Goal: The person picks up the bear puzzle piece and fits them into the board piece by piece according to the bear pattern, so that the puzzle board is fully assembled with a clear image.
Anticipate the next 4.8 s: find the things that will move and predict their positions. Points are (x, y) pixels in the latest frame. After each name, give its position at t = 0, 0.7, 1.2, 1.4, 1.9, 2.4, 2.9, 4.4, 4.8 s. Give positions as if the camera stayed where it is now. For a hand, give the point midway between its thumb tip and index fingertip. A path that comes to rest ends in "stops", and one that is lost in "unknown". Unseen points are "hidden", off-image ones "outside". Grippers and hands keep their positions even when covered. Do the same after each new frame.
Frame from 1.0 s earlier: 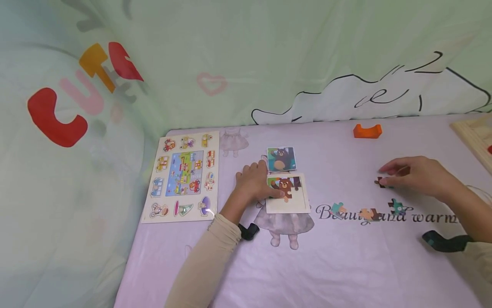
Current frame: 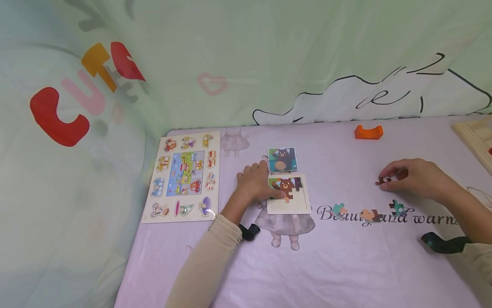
dark brown and teal jigsaw piece: (384, 181) (378, 183) (369, 184) (365, 184) (351, 188) (332, 187) (319, 191) (300, 193) (300, 193)
right hand: (390, 183) (386, 180) (377, 182) (373, 182) (361, 185) (345, 186) (332, 188) (312, 191) (311, 191)

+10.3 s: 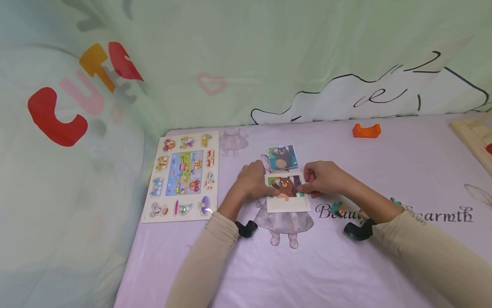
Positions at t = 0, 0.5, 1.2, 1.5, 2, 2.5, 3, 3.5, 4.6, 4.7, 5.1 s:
right hand: (313, 187) (311, 187) (313, 187) (313, 185) (314, 193) (314, 191) (313, 193) (315, 193) (316, 193) (317, 193) (328, 197)

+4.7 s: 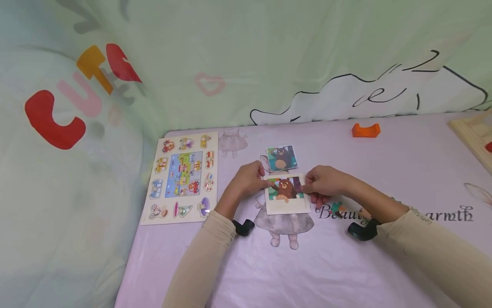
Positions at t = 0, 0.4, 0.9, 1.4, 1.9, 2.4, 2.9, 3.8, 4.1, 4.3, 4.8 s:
light teal corner jigsaw piece: (337, 207) (337, 207) (337, 209) (337, 206) (337, 207) (337, 207) (336, 204) (336, 203) (336, 203) (338, 204) (322, 200)
right hand: (316, 193) (328, 197) (343, 204) (347, 207) (347, 207) (347, 207) (346, 206) (347, 204) (348, 204) (348, 205) (333, 199)

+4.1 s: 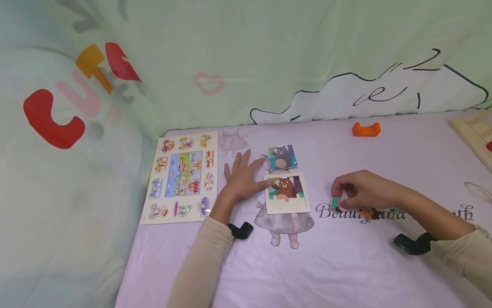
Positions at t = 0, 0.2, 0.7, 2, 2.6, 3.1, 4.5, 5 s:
light teal corner jigsaw piece: (336, 203) (338, 203) (323, 200) (276, 197) (275, 197) (275, 200) stops
left hand: (279, 170) (279, 170) (279, 170) (279, 171) (277, 172) (279, 181) (282, 188) (282, 189)
right hand: (348, 203) (349, 205) (333, 198) (291, 195) (289, 195) (290, 195) (294, 196) (294, 196)

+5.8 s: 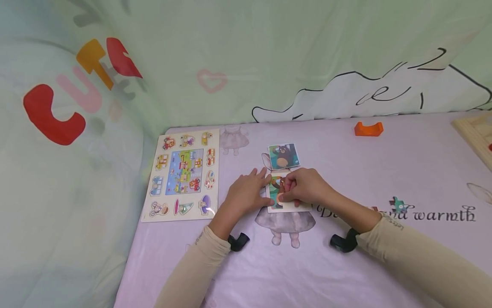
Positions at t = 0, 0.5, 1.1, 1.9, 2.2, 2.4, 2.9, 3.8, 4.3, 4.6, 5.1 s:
tan and brown jigsaw piece: (374, 209) (374, 209) (374, 209) (374, 209) (374, 209) (374, 209) (374, 209) (370, 213) (370, 213) (372, 215) (339, 206)
right hand: (296, 197) (295, 196) (295, 197) (297, 195) (308, 189) (325, 187) (365, 200) (385, 212) (385, 213) (384, 213) (353, 204)

